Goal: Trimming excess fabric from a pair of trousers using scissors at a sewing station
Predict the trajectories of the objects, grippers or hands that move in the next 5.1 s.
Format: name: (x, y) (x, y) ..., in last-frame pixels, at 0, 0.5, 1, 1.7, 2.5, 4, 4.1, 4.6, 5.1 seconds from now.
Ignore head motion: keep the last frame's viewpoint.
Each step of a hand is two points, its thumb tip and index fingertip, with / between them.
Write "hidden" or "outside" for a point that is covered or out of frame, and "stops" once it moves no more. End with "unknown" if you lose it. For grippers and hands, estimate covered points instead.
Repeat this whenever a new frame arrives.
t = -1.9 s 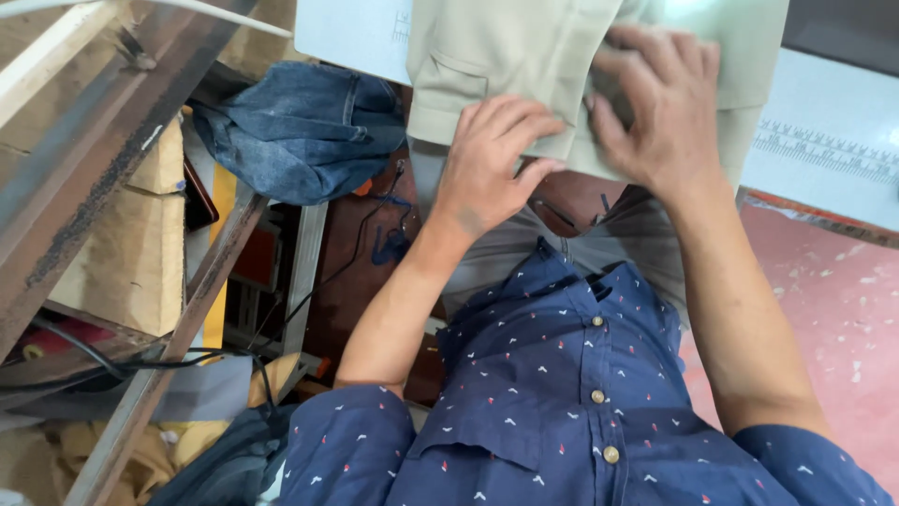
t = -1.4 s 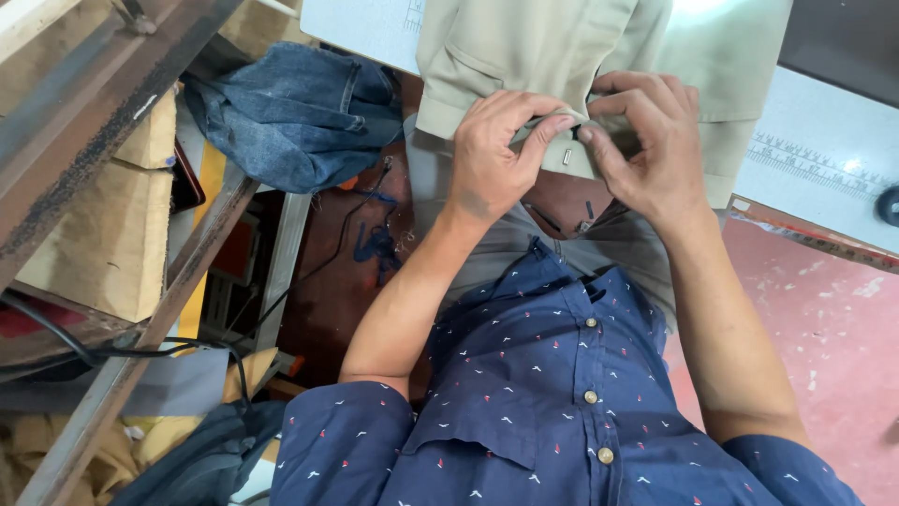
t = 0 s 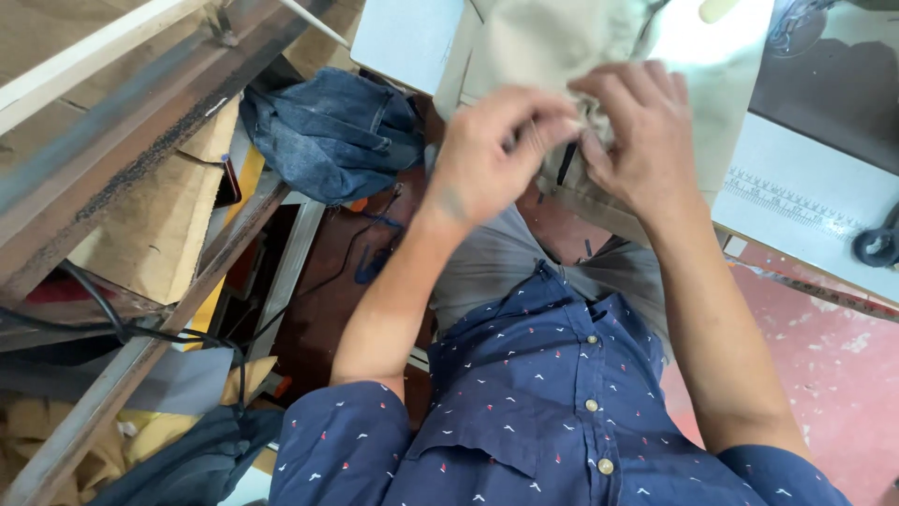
beige trousers: (604, 77) (601, 57) (580, 74) (577, 46) (621, 46) (578, 47) (575, 56) (581, 63) (581, 74)
right hand: (580, 124)/(577, 87) (583, 126)/(574, 107) (603, 8)/outside (633, 133)/(701, 46) (658, 122)/(661, 122) (636, 125)/(632, 127) (653, 128)/(650, 133) (687, 82)/(698, 111) outside

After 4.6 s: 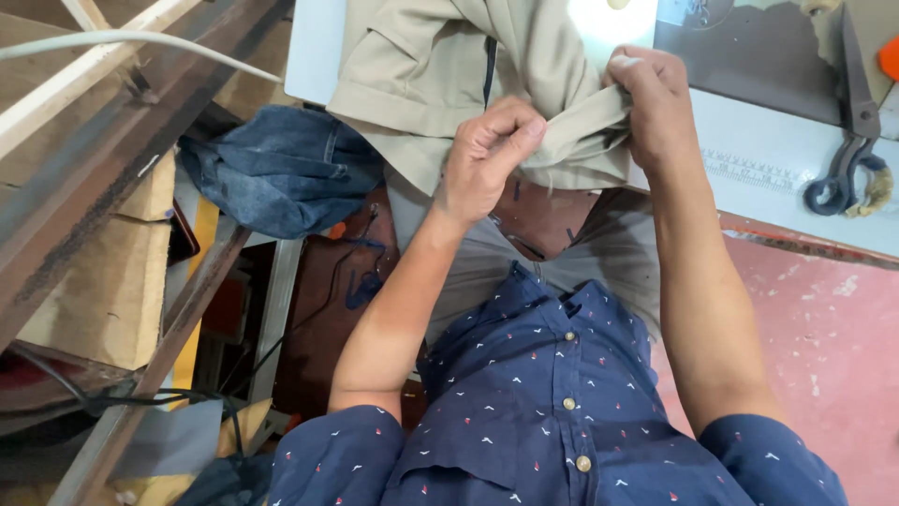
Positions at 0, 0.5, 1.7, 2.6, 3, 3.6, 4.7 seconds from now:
beige trousers: (506, 70) (507, 81) (498, 90) (497, 95) (498, 97) (500, 97) (503, 91)
dark metal tailor scissors: (860, 129) (860, 129) (652, 183) (640, 187) (628, 186) stops
left hand: (538, 127)/(540, 149) (577, 147)/(571, 150) (576, 157)/(573, 147) (565, 160)/(549, 165) (562, 165)/(546, 160) (559, 171)/(543, 172) (567, 158)/(560, 147)
right hand: (614, 72)/(629, 98) (825, 81)/(858, 58) (623, 185)/(671, 192) (606, 187)/(647, 191) (592, 184)/(636, 189) (593, 177)/(623, 184) (591, 177)/(631, 186)

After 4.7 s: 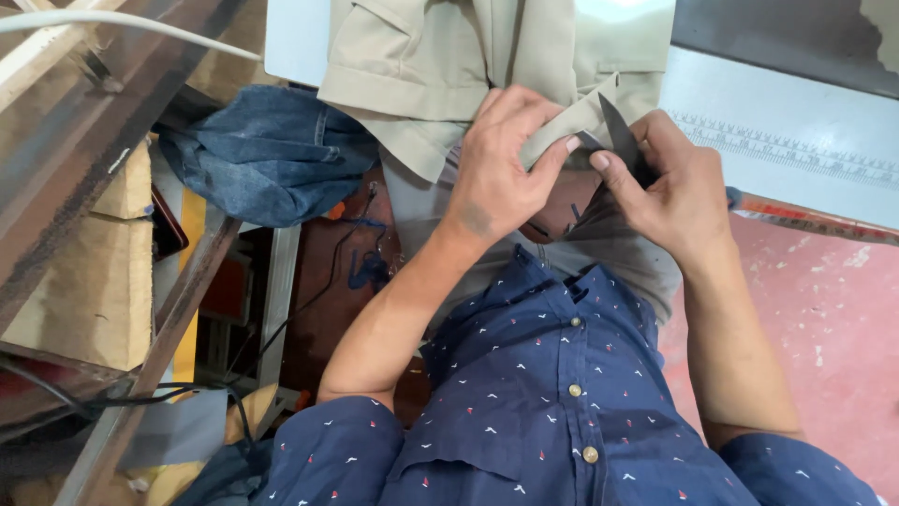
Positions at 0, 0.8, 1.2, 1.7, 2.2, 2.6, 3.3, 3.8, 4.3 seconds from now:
dark metal tailor scissors: (639, 166) (617, 170) (617, 170) (613, 169) (625, 168) (622, 164) (619, 170) (631, 162) (626, 162)
left hand: (574, 138)/(567, 125) (550, 131)/(555, 122) (551, 135)/(554, 126) (553, 144)/(548, 150) (558, 149)/(556, 140) (546, 152)/(547, 146) (562, 152)/(560, 133) (552, 153)/(556, 132) (545, 155)/(550, 135)
right hand: (600, 157)/(644, 165) (588, 163)/(609, 190) (586, 160)/(608, 186) (577, 154)/(599, 179) (584, 153)/(615, 177) (582, 151)/(600, 169) (575, 151)/(603, 172) (587, 150)/(617, 170) (585, 152)/(600, 162)

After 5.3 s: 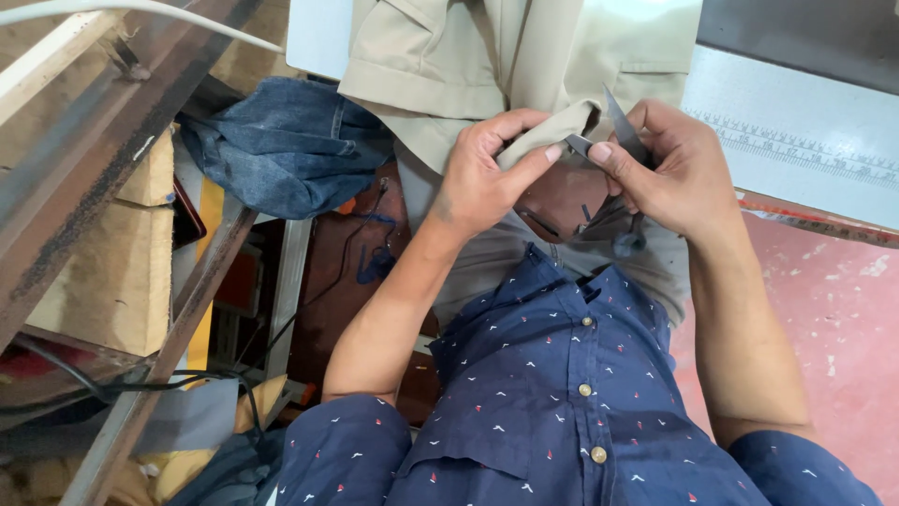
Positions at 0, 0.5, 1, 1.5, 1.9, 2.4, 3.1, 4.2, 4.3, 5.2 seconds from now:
dark metal tailor scissors: (636, 159) (635, 158) (617, 164) (674, 130) (720, 75) (682, 176) (665, 170) (682, 167) (677, 171) (665, 170)
left hand: (555, 148)/(563, 131) (554, 153)/(572, 130) (542, 127)/(543, 113) (517, 106)/(521, 103) (596, 142)/(601, 139) (609, 141)/(612, 136) (608, 148)/(609, 149) (598, 149)/(595, 142) (594, 147)/(589, 133) (612, 155)/(596, 134)
right hand: (594, 143)/(626, 158) (590, 143)/(621, 159) (560, 174)/(614, 142) (659, 107)/(656, 113) (704, 22)/(709, 39) (652, 168)/(675, 180) (628, 151)/(650, 162) (639, 150)/(674, 163) (636, 154)/(671, 164) (627, 152)/(650, 160)

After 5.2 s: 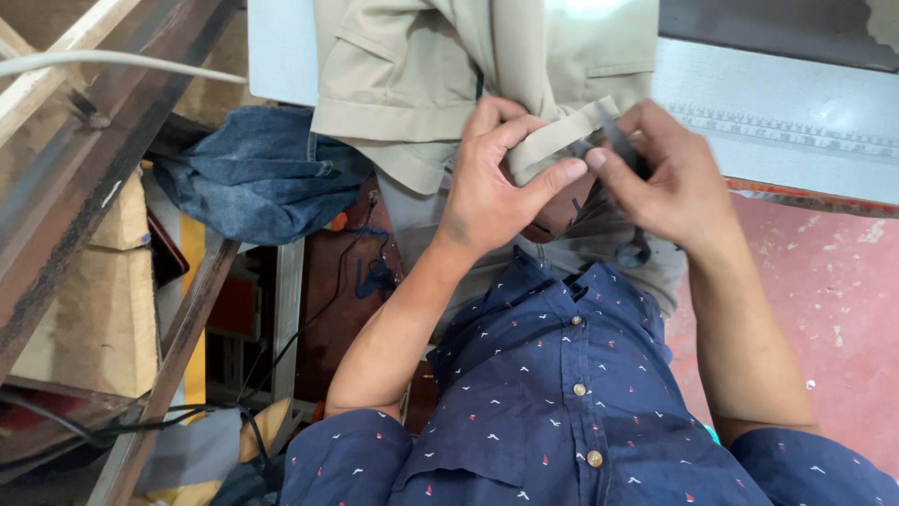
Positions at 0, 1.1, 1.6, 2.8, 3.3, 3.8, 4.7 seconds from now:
dark metal tailor scissors: (632, 166) (646, 165) (632, 168) (621, 158) (673, 54) (656, 164) (660, 151)
left hand: (576, 157)/(559, 136) (559, 156)/(567, 134) (567, 142)/(562, 125) (535, 124)/(534, 119) (578, 130)/(570, 127) (585, 121)/(583, 115) (579, 133)/(588, 127)
right hand: (592, 151)/(616, 157) (608, 148)/(636, 158) (594, 152)/(621, 164) (571, 167)/(597, 124) (647, 55)/(668, 23) (632, 146)/(647, 164) (617, 130)/(644, 133)

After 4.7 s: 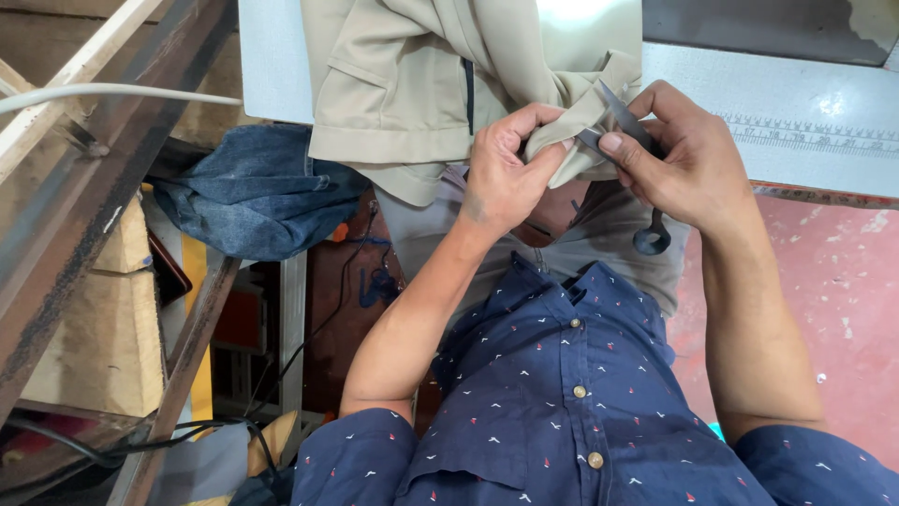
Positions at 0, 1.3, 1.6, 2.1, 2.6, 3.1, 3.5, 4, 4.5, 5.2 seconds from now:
dark metal tailor scissors: (646, 155) (652, 156) (632, 158) (631, 156) (629, 166) (632, 171) (629, 173) (629, 169) (624, 159) (644, 133)
left hand: (565, 141)/(574, 134) (566, 143)/(571, 133) (577, 140)/(564, 129) (565, 140)/(580, 129) (568, 148)/(568, 142) (562, 143)/(556, 129) (564, 145)/(557, 141) (563, 139)/(564, 125) (572, 144)/(575, 131) (581, 135)/(579, 127)
right hand: (603, 136)/(630, 138) (613, 135)/(641, 136) (599, 141)/(622, 146) (598, 139)/(620, 147) (599, 150)/(613, 151) (606, 156)/(623, 166) (600, 159)/(620, 169) (602, 155)/(623, 167) (582, 155)/(593, 132) (605, 118)/(616, 124)

